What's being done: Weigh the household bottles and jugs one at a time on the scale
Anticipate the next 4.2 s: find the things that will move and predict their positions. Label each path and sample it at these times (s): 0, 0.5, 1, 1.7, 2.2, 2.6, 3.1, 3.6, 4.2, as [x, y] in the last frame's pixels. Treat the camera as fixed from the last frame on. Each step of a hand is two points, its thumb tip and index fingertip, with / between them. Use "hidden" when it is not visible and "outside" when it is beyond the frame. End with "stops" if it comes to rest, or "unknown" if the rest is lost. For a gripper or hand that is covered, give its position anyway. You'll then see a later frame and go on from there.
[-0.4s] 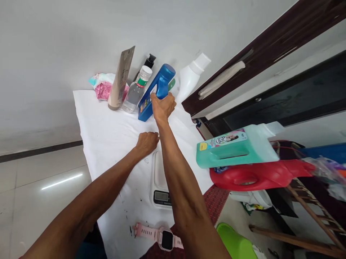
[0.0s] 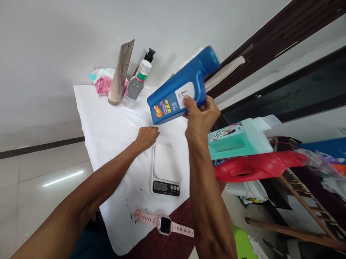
blue oil jug: [181, 90] [205, 152] [205, 153] [233, 166] [233, 172] [238, 168] stops
white detergent jug: [182, 80] [182, 80] [182, 80] [182, 80] [182, 80] [182, 80] [179, 82] [191, 100] [234, 154]
right hand: [186, 96]/[191, 101] [214, 164]/[220, 162] [215, 175]/[224, 160] [237, 180]/[243, 183] [239, 179]/[243, 184] [236, 156]/[254, 159] [177, 78]/[176, 92] [210, 96]/[200, 115] [292, 179]/[255, 194]

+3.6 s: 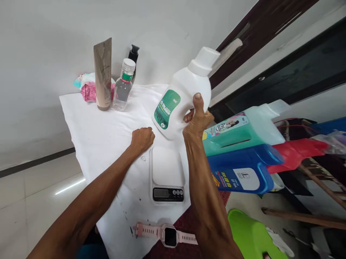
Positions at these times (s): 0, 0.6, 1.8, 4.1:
white detergent jug: [183, 97] [235, 156] [226, 146] [234, 112]
right hand: [202, 92]/[194, 113] [310, 192]/[265, 205] [263, 180]/[240, 185] unknown

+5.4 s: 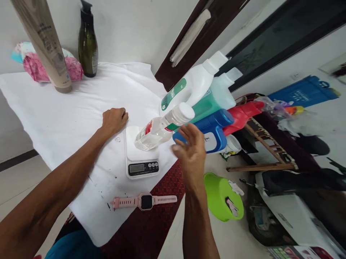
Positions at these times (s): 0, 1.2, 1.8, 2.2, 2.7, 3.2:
tan squeeze tube: [46, 43] [46, 43] [46, 43] [40, 29] [71, 13] [176, 116]
left hand: [124, 115]/[123, 120] [124, 113]/[122, 118] [119, 94]/[115, 95] [52, 31]/outside [70, 10]/[62, 3] [194, 125]/[178, 121]
right hand: [173, 141]/[183, 125] [172, 132]/[184, 131] [179, 152]/[173, 163] [179, 148]/[174, 160] [174, 147]/[173, 159] [176, 147]/[177, 160]

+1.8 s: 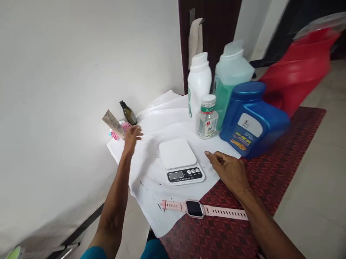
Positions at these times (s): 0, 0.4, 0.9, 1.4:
tan squeeze tube: [115, 125] [116, 121] [120, 114] [173, 125]
left hand: [146, 128]/[146, 129] [118, 120]/[108, 117] [118, 115]/[117, 114] [174, 127]/[169, 128]
right hand: [207, 152]/[219, 168] [211, 149]/[219, 165] [211, 150]/[219, 163] [214, 149]/[224, 164]

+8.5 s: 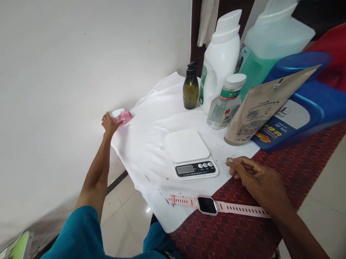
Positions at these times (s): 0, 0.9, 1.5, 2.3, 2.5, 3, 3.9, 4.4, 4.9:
tan squeeze tube: [259, 109] [259, 109] [259, 109] [259, 109] [259, 109] [259, 109] [255, 103] [244, 101] [173, 109]
pink wet wipes pack: [121, 117] [146, 136] [188, 142] [191, 139] [176, 117] [189, 113] [195, 112] stops
left hand: [123, 122]/[109, 112] [148, 143]/[135, 138] [186, 149]/[169, 124] [189, 145]/[176, 129] [177, 123]/[164, 111] [187, 114]/[183, 103] [265, 121]/[243, 107] [261, 117]/[242, 115] [192, 130]/[182, 129]
right hand: [227, 158]/[232, 173] [230, 157]/[232, 171] [236, 157]/[235, 171] [238, 156]/[236, 170] [238, 156]/[236, 170] [237, 156]/[236, 170] [262, 155]/[256, 168] [282, 152]/[274, 166] [249, 149]/[247, 161]

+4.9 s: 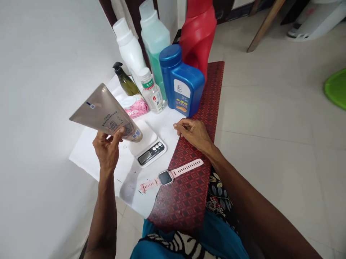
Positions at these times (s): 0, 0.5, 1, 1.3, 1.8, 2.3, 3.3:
tan squeeze tube: [107, 115] [113, 119] [115, 119] [115, 119] [71, 126] [55, 134] [54, 131]
left hand: [124, 127]/[120, 129] [120, 134]/[116, 128] [114, 148]/[117, 147] [120, 143]/[106, 134] [96, 135]/[94, 134] [72, 138]/[69, 141] [161, 93]/[146, 87]

